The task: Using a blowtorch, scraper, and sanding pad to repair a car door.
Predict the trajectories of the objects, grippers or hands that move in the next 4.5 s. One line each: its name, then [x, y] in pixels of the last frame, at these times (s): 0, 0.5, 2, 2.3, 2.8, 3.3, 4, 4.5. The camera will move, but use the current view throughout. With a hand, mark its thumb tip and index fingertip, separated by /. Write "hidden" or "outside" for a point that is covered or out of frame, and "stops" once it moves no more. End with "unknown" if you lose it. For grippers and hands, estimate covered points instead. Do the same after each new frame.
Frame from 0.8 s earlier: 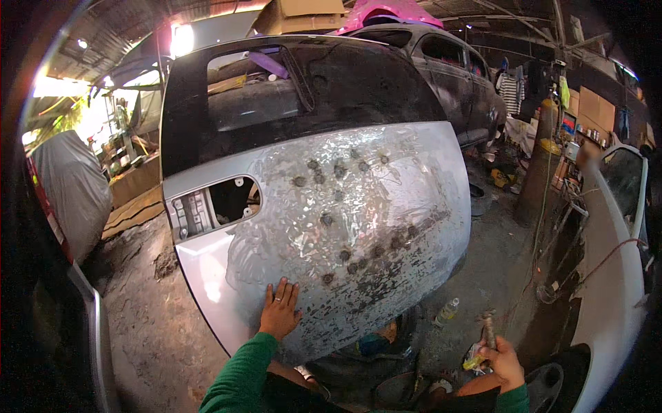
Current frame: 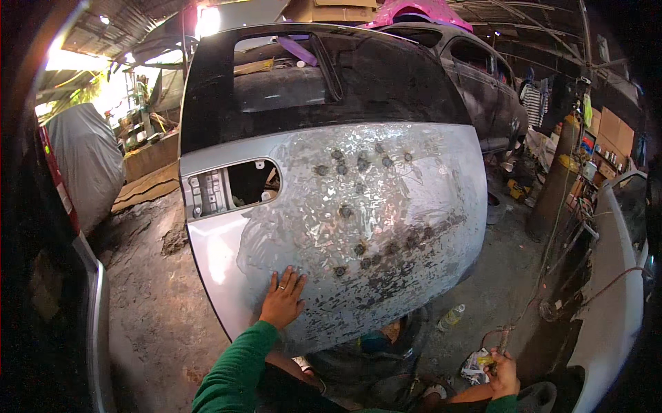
right hand: [498, 350]/[500, 348] [500, 349]/[500, 349] [489, 347]/[486, 342] [486, 335]/[486, 332] [498, 343]/[495, 344] [496, 348]/[496, 347] stops

